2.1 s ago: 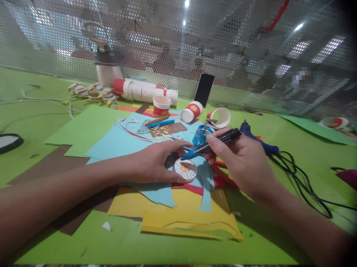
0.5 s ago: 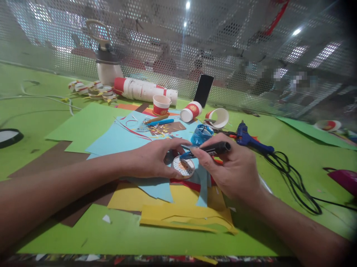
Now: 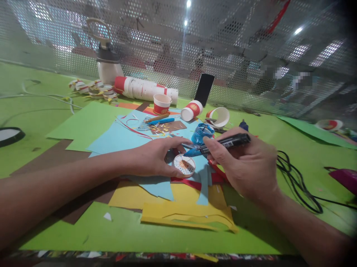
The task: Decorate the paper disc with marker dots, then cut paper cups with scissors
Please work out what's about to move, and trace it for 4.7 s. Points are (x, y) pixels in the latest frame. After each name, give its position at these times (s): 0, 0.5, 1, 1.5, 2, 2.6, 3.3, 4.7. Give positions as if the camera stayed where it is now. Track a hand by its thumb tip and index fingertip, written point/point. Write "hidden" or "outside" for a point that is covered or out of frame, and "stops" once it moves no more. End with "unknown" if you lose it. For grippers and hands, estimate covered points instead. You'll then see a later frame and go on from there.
black marker with blue tip: (216, 146) (212, 146) (208, 146) (207, 149) (223, 142) (209, 147) (206, 149) (209, 144)
right hand: (206, 140)/(216, 153) (205, 138)/(207, 146) (201, 142)/(204, 148) (198, 145)/(204, 154) (211, 135)/(216, 147) (201, 142)/(205, 151) (195, 144)/(204, 155) (205, 137)/(204, 141)

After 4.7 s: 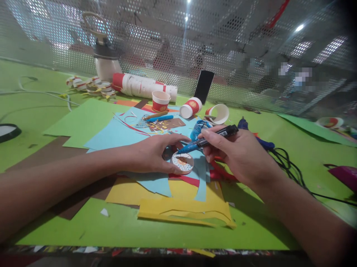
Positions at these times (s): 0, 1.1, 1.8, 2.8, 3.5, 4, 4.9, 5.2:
right hand: (203, 133)/(202, 137) (196, 141)/(197, 146) (193, 143)/(197, 150) (197, 141)/(198, 150) (197, 139)/(200, 152) (190, 144)/(195, 154) (196, 137)/(201, 146) (195, 139)/(199, 148)

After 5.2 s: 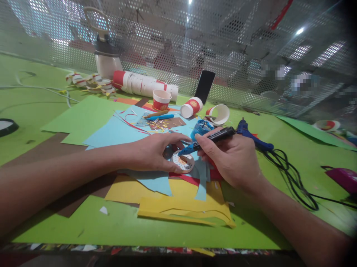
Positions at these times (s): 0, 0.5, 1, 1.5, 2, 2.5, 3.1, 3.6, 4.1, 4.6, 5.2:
right hand: (196, 138)/(200, 147) (194, 139)/(202, 151) (193, 138)/(204, 154) (201, 133)/(205, 147) (196, 137)/(205, 149) (196, 137)/(205, 150) (195, 137)/(205, 156) (198, 134)/(205, 153) (201, 132)/(207, 151) (198, 136)/(204, 153) (197, 137)/(205, 157)

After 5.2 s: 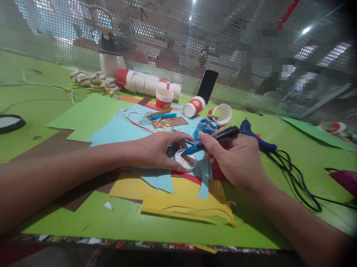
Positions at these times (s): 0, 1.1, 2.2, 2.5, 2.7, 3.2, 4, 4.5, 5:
black marker with blue tip: (210, 142) (217, 138) (210, 142) (209, 143) (212, 139) (230, 130) (229, 127) (216, 136) (208, 139)
left hand: (187, 171)/(194, 140) (187, 171)/(194, 142) (187, 170)/(194, 141) (187, 170)/(196, 144) (186, 170)/(194, 141) (189, 172)/(193, 138) (185, 170)/(192, 130) stops
right hand: (200, 136)/(208, 156) (206, 129)/(213, 149) (198, 137)/(209, 155) (196, 138)/(210, 156) (203, 132)/(213, 152) (223, 119)/(222, 125) (233, 119)/(228, 123) (205, 134)/(206, 137) (198, 138)/(201, 142)

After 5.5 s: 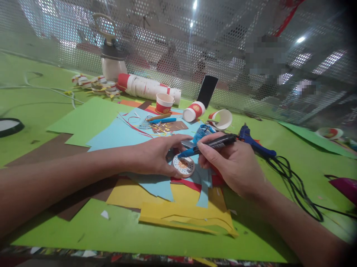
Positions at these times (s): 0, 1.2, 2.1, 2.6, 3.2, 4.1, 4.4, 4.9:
black marker with blue tip: (207, 146) (231, 134) (222, 121) (224, 123) (243, 123) (208, 143) (207, 144) (205, 145)
right hand: (197, 145)/(200, 150) (224, 125)/(224, 141) (211, 119)/(215, 123) (215, 116)/(217, 127) (255, 102)/(247, 124) (204, 136)/(204, 145) (203, 137)/(204, 144) (201, 138)/(201, 144)

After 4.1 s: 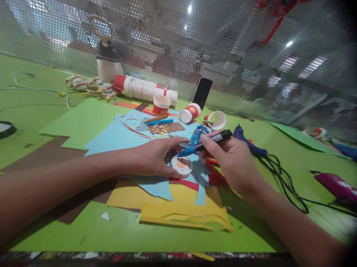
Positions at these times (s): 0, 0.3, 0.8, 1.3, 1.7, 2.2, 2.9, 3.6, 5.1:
right hand: (201, 137)/(201, 146) (200, 138)/(200, 145) (198, 139)/(198, 145) (196, 148)/(196, 151) (199, 144)/(200, 148) (199, 141)/(201, 148) (196, 142)/(199, 149) (196, 147)/(199, 152) (195, 147)/(199, 152)

